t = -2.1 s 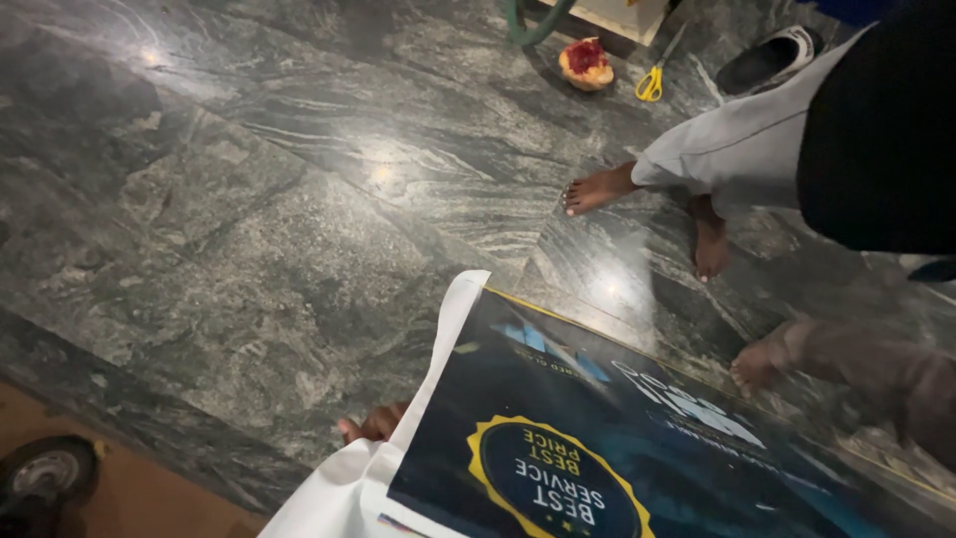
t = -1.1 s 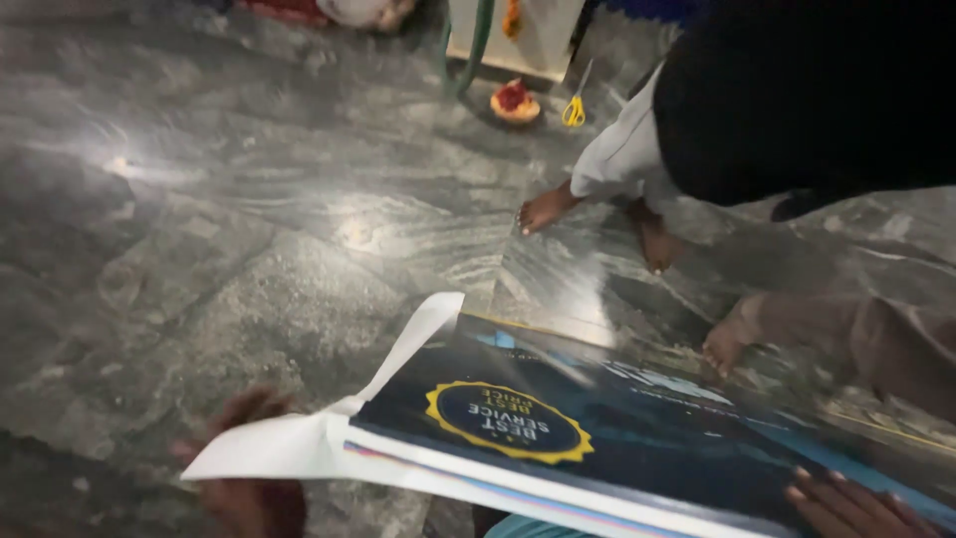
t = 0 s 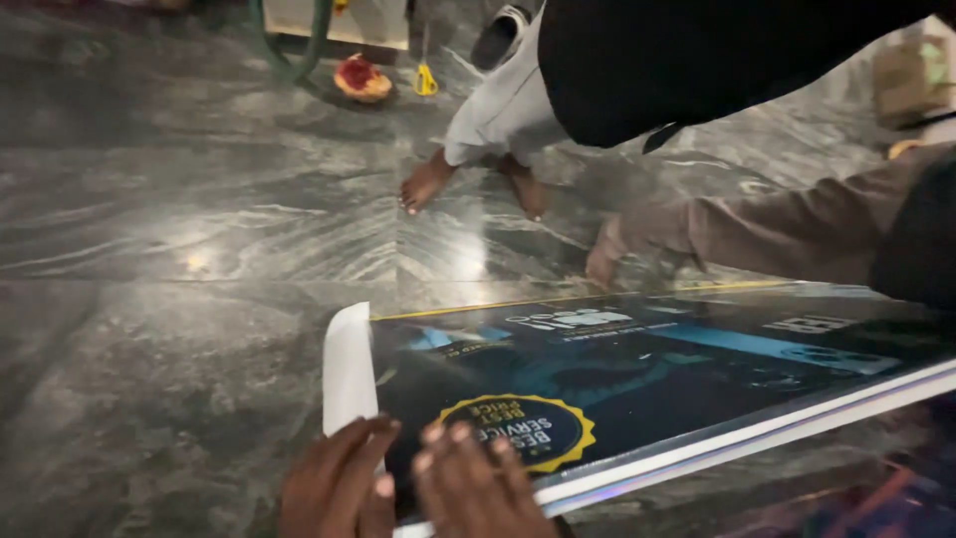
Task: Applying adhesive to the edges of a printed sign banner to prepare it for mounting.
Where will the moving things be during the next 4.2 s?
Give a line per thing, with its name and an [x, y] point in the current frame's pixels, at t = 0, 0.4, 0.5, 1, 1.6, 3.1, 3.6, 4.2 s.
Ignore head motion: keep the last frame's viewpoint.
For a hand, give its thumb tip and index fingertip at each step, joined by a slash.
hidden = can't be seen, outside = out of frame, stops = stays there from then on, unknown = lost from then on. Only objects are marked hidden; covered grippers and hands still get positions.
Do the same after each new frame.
dark blue printed sign banner: [627, 381] [621, 374] [637, 374] [665, 376] [731, 379] [843, 336] [730, 336] [756, 367]
left hand: [384, 470]/[387, 426] [381, 486]/[393, 462] [381, 488]/[393, 466] [415, 469]/[404, 436] [605, 471]/[635, 390] [737, 327]/[720, 303] [657, 318]/[641, 306] [722, 363]/[701, 348]
right hand: [438, 489]/[439, 444] [414, 503]/[415, 472] [415, 498]/[414, 471] [639, 486]/[651, 407] [762, 462]/[806, 400] [947, 375]/[952, 344] [924, 415]/[919, 389] [782, 515]/[777, 471]

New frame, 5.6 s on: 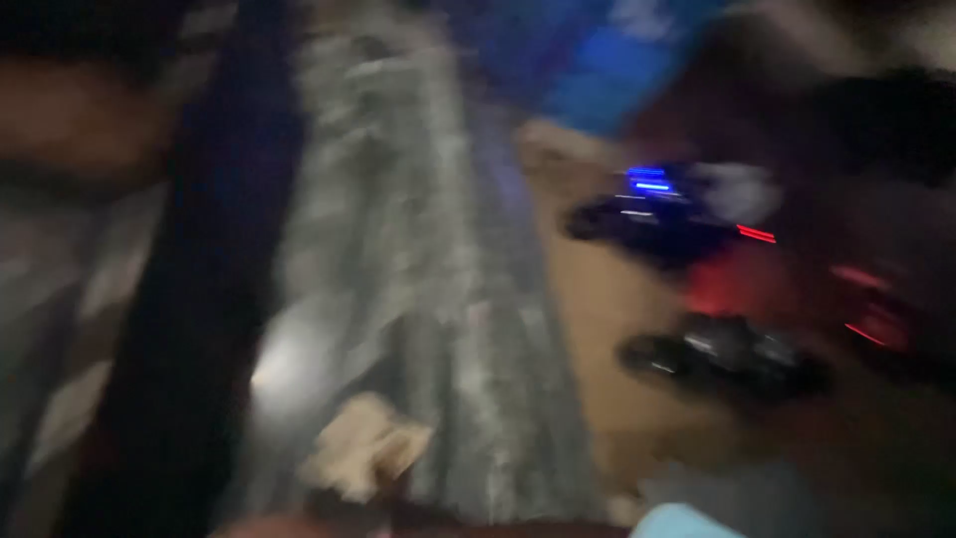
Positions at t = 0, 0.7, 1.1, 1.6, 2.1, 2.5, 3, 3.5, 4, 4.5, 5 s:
dark blue printed sign banner: hidden outside outside outside outside outside outside outside outside [182, 531] [193, 514]
right hand: outside/[257, 507] outside outside outside outside outside outside/[225, 537] [266, 528]/[241, 508] [276, 504]/[256, 481] [291, 471]/[272, 450] [300, 442]/[287, 421]

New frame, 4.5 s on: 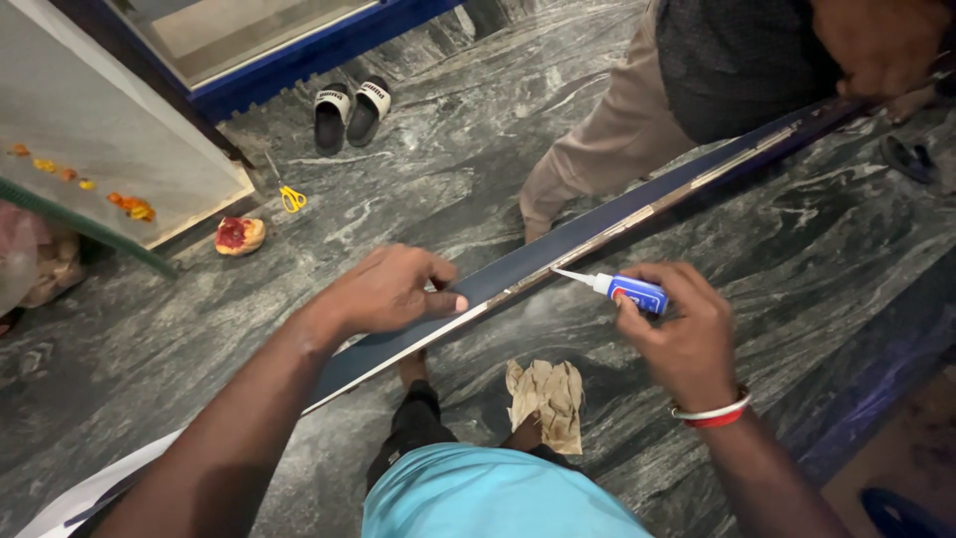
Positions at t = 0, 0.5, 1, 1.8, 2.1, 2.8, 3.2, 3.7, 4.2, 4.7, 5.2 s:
dark blue printed sign banner: [530, 269] [542, 265] [544, 263] [556, 254] [563, 251] [571, 239] [573, 237] [570, 236] stops
small blue and white glue bottle: [627, 290] [651, 279] [666, 272] [673, 260] [685, 254] [708, 233] [719, 223] [734, 216] [676, 247] [644, 263] [673, 246]
left hand: [462, 308]/[450, 299] [456, 312]/[444, 307] [446, 313]/[436, 315] [453, 311]/[433, 312] [448, 313]/[428, 314] [442, 314]/[425, 309] [436, 315]/[424, 307] [431, 316]/[418, 307] [430, 315]/[418, 309] stops
right hand: [624, 300]/[627, 272] [648, 285]/[655, 261] [663, 278]/[671, 254] [669, 266]/[679, 242] [682, 259]/[692, 237] [705, 238]/[718, 215] [714, 230]/[727, 208] [727, 221]/[743, 199] [675, 253]/[682, 230] [642, 271]/[649, 243] [669, 252]/[676, 225]

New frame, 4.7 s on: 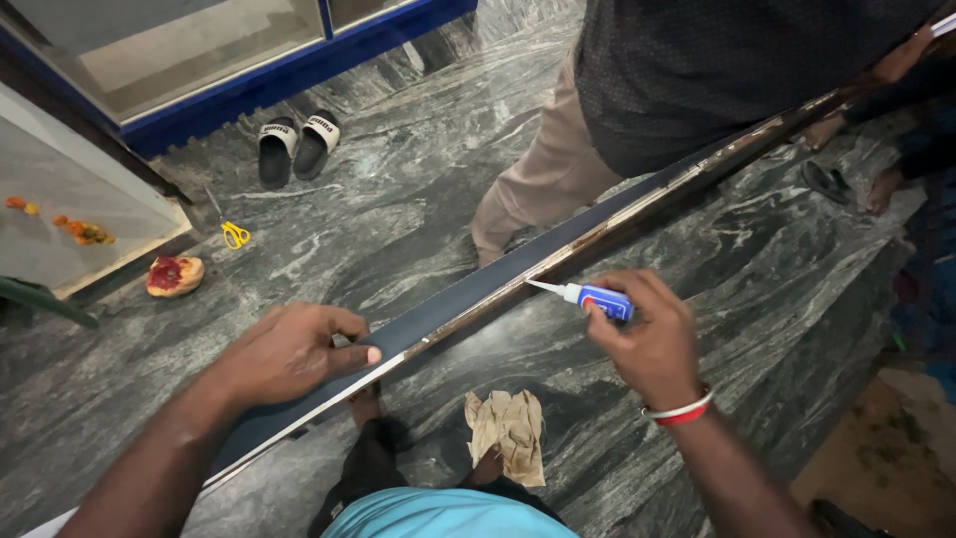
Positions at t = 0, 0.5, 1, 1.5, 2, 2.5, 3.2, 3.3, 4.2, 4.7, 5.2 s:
dark blue printed sign banner: [515, 273] [514, 273] [518, 269] [528, 264] [535, 256] [534, 251] [530, 256] [531, 254] [524, 255] [516, 262] [459, 336]
small blue and white glue bottle: [595, 299] [621, 282] [651, 262] [685, 240] [701, 230] [712, 216] [727, 210] [731, 208] [758, 190] [734, 213] [703, 255]
left hand: [386, 357]/[369, 356] [383, 357]/[369, 359] [379, 357]/[367, 356] [371, 361]/[360, 350] [362, 360]/[347, 356] [346, 361]/[333, 366] [306, 381]/[296, 390] [302, 384]/[293, 389] [290, 377]/[274, 397] [305, 379]/[298, 382] [321, 449]/[319, 433]
right hand: [592, 307]/[598, 279] [619, 287]/[624, 261] [649, 266]/[657, 245] [680, 243]/[692, 224] [697, 232]/[711, 212] [707, 219]/[724, 200] [720, 213]/[738, 194] [723, 211]/[742, 194] [751, 189]/[768, 177] [735, 213]/[739, 205] [711, 271]/[700, 251]

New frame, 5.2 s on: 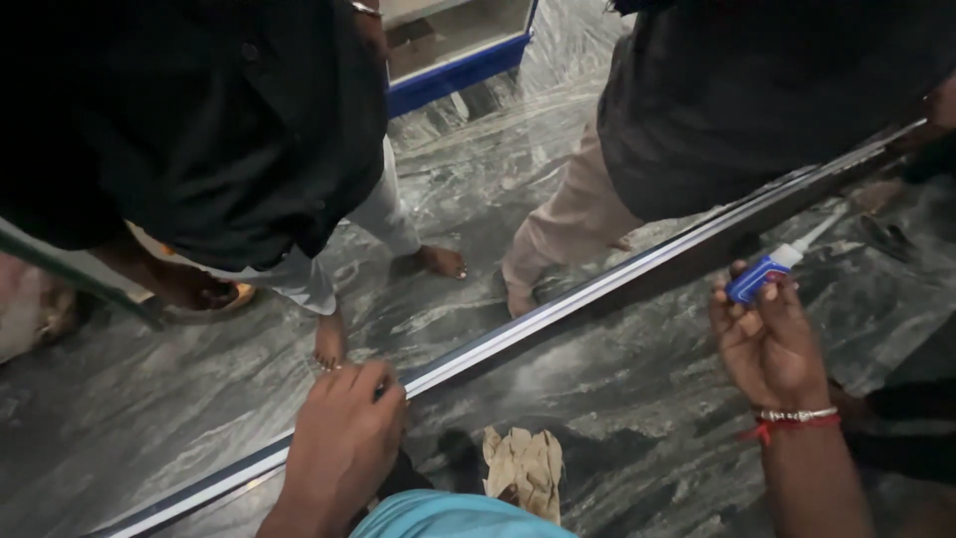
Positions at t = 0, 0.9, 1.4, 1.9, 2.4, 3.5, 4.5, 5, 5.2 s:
dark blue printed sign banner: [530, 324] [589, 317] [617, 287] [584, 324] [547, 353] [520, 361] [536, 355] [568, 348] [575, 345]
small blue and white glue bottle: [765, 272] [838, 234] [921, 161] hidden hidden hidden hidden hidden hidden
left hand: [403, 410]/[402, 395] [556, 364]/[562, 348] [572, 321]/[571, 311] [612, 372]/[607, 359] [620, 395]/[612, 358] [483, 368]/[482, 367] [494, 439]/[506, 361] [518, 442]/[533, 361] [557, 420]/[564, 337]
right hand: [773, 286]/[762, 267] [822, 258]/[833, 224] [799, 292]/[752, 290] [624, 333]/[605, 393] [611, 352]/[607, 406] [558, 338]/[543, 386] [552, 347]/[544, 376] [546, 362]/[532, 380] [538, 364]/[518, 356]

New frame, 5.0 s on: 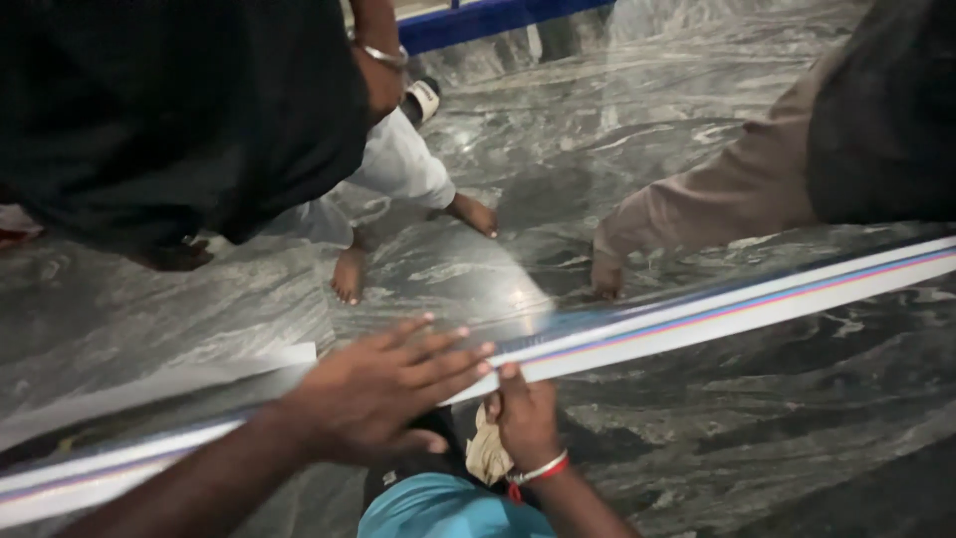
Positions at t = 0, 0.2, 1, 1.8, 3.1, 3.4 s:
dark blue printed sign banner: [538, 347] [547, 344] [562, 322] [588, 316] [610, 314] [605, 307]
left hand: [454, 449]/[490, 358] [504, 431]/[531, 335] [478, 424]/[537, 321] [529, 423]/[576, 326] [574, 408]/[623, 315] [556, 391]/[604, 303]
right hand: [513, 355]/[494, 373] [501, 358]/[483, 344] [588, 318]/[560, 354] [578, 336]/[547, 348] [614, 331]/[585, 336] [682, 299]/[640, 312]

